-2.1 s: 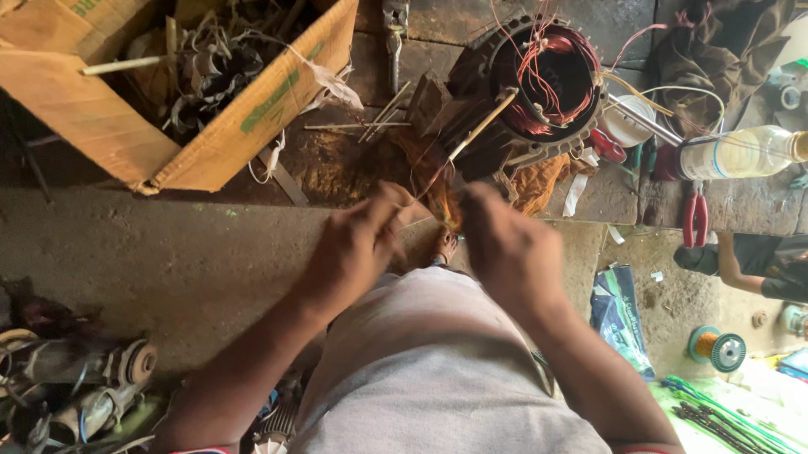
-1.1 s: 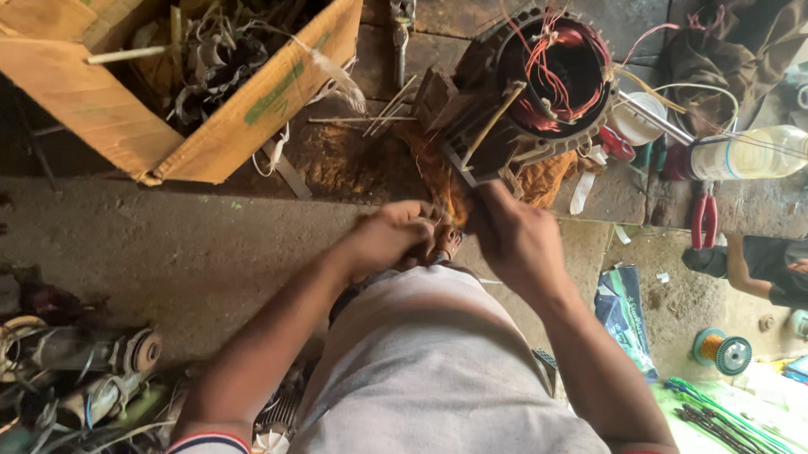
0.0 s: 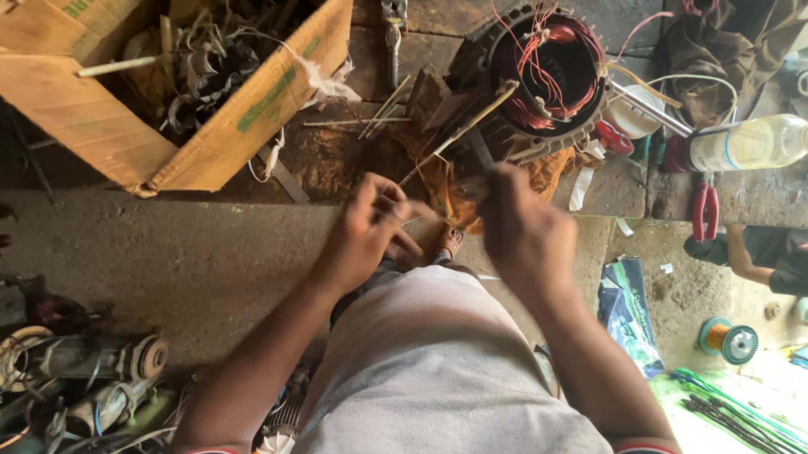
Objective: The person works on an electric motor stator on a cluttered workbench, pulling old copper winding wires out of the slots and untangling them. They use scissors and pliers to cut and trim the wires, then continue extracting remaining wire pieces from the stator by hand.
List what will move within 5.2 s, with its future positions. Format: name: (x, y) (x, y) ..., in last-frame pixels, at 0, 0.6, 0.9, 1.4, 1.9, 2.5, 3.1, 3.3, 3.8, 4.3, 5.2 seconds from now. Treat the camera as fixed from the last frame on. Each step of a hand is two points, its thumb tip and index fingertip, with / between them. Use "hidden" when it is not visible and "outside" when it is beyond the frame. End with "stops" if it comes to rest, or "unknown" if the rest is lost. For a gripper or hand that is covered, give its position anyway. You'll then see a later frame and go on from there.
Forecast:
flat steel knife blade: (482, 154) (418, 216) (522, 151) (427, 206) (412, 211) (459, 189) (422, 230) (478, 202) (609, 135) outside (559, 131)
sleeved copper lead wire: (427, 161) (440, 173) (458, 142) (442, 171) (441, 176) (445, 180) (441, 177) (441, 171) (410, 40) stops
left hand: (402, 206)/(400, 205) (390, 222)/(400, 208) (466, 151)/(442, 155) (395, 217)/(409, 214) (389, 217)/(396, 215) (388, 237)/(398, 232) (378, 234)/(388, 233) (383, 242)/(389, 238) (396, 247)/(377, 221) (477, 210)/(440, 167) (417, 145)/(379, 129)
right hand: (485, 195)/(490, 178) (432, 238)/(438, 227) (517, 195)/(517, 192) (444, 222)/(442, 207) (436, 233)/(444, 226) (459, 216)/(472, 220) (438, 236)/(449, 222) (434, 241)/(447, 229) (602, 153)/(597, 137) outside (560, 164)/(559, 148)

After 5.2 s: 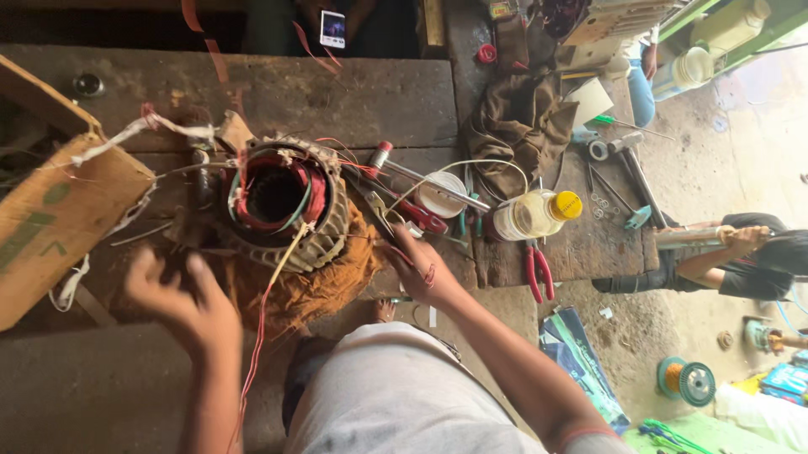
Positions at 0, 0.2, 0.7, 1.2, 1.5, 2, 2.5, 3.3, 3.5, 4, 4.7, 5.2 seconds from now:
flat steel knife blade: (379, 217) (408, 301) (379, 364) (408, 353) (410, 376) (408, 370) (418, 347) (321, 301) (336, 293) (340, 280) (342, 275) (339, 272)
sleeved copper lead wire: (265, 298) (295, 285) (305, 279) (326, 275) (341, 287) (354, 297) (319, 242) (324, 265) (318, 265) (316, 265) (320, 262) (314, 267)
left hand: (197, 257)/(143, 250) (321, 319)/(313, 306) (333, 309)/(320, 316) (325, 312)/(306, 302) (316, 311)/(327, 307) (325, 295)/(333, 293) (304, 252)/(299, 249) (314, 314)/(304, 320) (302, 326)/(300, 323) (298, 329)/(298, 329) (286, 336)/(290, 310) (286, 345)/(292, 335)
right hand: (384, 248)/(385, 231) (406, 312)/(402, 306) (349, 354)/(333, 333) (361, 314)/(360, 305) (348, 335)/(363, 326) (346, 336)/(362, 322) (366, 317)/(373, 310) (341, 303)/(344, 295) (344, 294)/(346, 283) (345, 287)/(358, 282) (340, 275)/(355, 275) (343, 286)/(352, 284)

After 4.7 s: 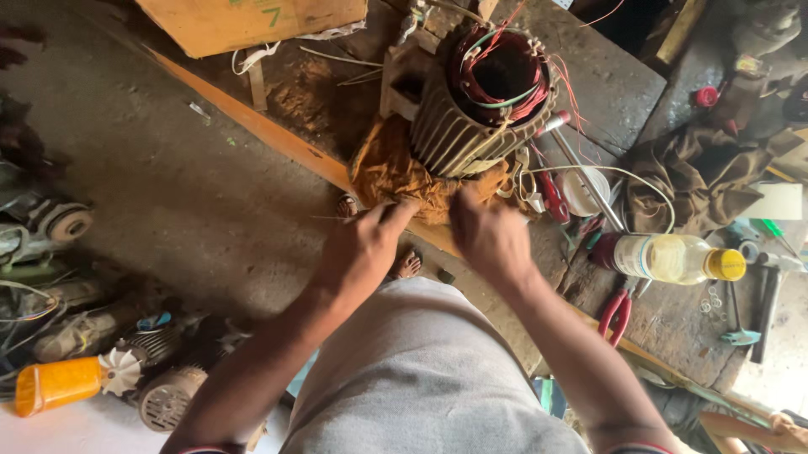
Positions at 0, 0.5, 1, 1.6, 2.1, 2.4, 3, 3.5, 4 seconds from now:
flat steel knife blade: (454, 202) (453, 198) (455, 193) (456, 186) (424, 202) (405, 211) (447, 193) (439, 208) (432, 208)
left hand: (388, 218)/(405, 199) (391, 223)/(401, 218) (381, 220)/(395, 210) (385, 223)/(399, 214) (378, 208)/(389, 203) (381, 221)/(399, 200) (390, 228)/(397, 218) (386, 222)/(405, 216) (388, 222)/(403, 210)
right hand: (455, 201)/(464, 210) (450, 212)/(456, 216) (436, 227)/(439, 225) (443, 206)/(459, 211) (446, 218)/(452, 223) (424, 229)/(429, 217) (436, 214)/(445, 218) (445, 221)/(453, 217) (425, 224)/(444, 213)

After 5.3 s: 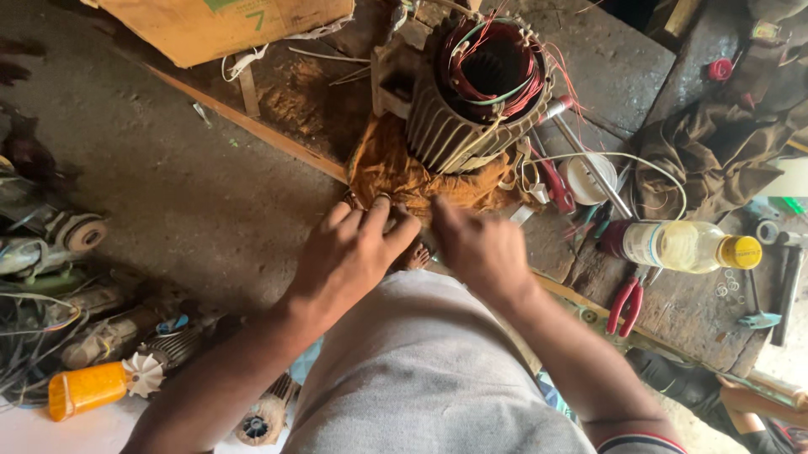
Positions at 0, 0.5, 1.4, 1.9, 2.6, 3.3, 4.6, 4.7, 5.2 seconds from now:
flat steel knife blade: (434, 207) (419, 208) (453, 214) (422, 215) (453, 185) (444, 194) (424, 215) (448, 180) (442, 175)
left hand: (396, 221)/(398, 219) (390, 221)/(397, 215) (422, 230)/(427, 230) (382, 214)/(400, 204) (390, 219)/(397, 206) (386, 215)/(393, 215) (384, 224)/(399, 215) (387, 212)/(401, 210) (394, 227)/(406, 217)
right hand: (437, 217)/(447, 213) (426, 223)/(438, 219) (450, 228)/(462, 222) (428, 222)/(434, 212) (445, 204)/(461, 207) (440, 204)/(454, 208) (427, 222)/(437, 214) (438, 196)/(452, 197) (433, 197)/(447, 202)

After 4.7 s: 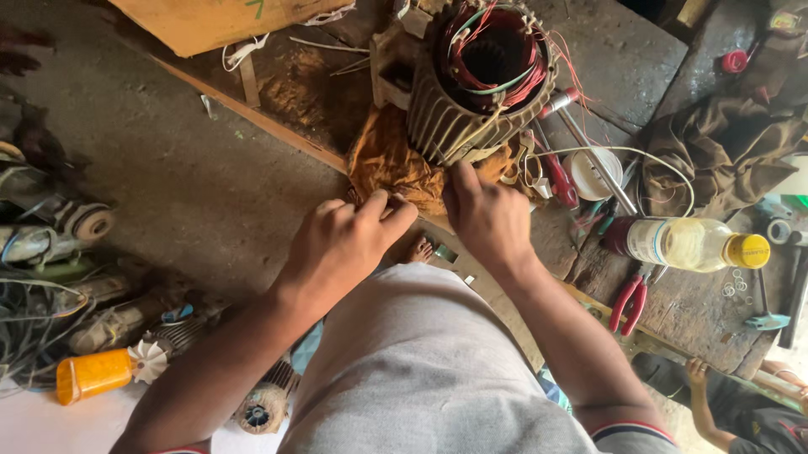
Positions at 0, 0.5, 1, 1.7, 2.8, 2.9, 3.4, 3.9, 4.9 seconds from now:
flat steel knife blade: (448, 174) (443, 168) (563, 193) (481, 175) (471, 175) (451, 205) (456, 184) (465, 194) (422, 220)
sleeved copper lead wire: (438, 168) (438, 171) (466, 135) (449, 168) (442, 162) (442, 164) (442, 164) (447, 166) (442, 171)
left hand: (385, 205)/(400, 203) (392, 220)/(403, 211) (443, 202)/(468, 152) (413, 203)/(427, 194) (422, 227)/(428, 216) (389, 210)/(401, 205) (388, 213)/(398, 199) (413, 215)/(416, 218) (388, 219)/(399, 207)
right hand: (439, 189)/(453, 191) (433, 191)/(448, 196) (551, 210)/(536, 215) (472, 211)/(480, 212) (459, 206)/(464, 201) (454, 205)/(461, 197) (443, 200)/(458, 200) (453, 217)/(464, 210) (439, 214)/(454, 210)

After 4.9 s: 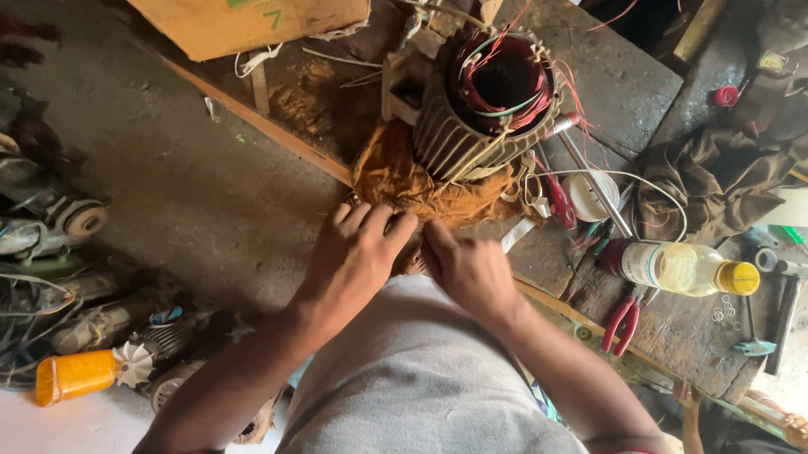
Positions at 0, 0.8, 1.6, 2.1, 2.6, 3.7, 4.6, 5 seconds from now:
flat steel knife blade: (423, 232) (460, 187) (462, 192) (437, 222) (454, 194) (487, 192) (463, 191) (507, 183)
sleeved copper lead wire: (446, 185) (438, 176) (449, 178) (450, 181) (445, 177) (442, 168) (444, 175) (437, 169)
left hand: (390, 230)/(402, 219) (388, 217)/(404, 206) (392, 227)/(411, 218) (414, 239)/(413, 235) (395, 219)/(405, 216) (416, 221)/(417, 219) (395, 220)/(408, 213) (417, 219)/(427, 218)
right hand: (440, 227)/(455, 224) (450, 209)/(459, 215) (449, 214)/(461, 224) (441, 227)/(448, 216) (442, 208)/(455, 207) (480, 210)/(489, 205) (448, 213)/(461, 210) (495, 202)/(502, 199)

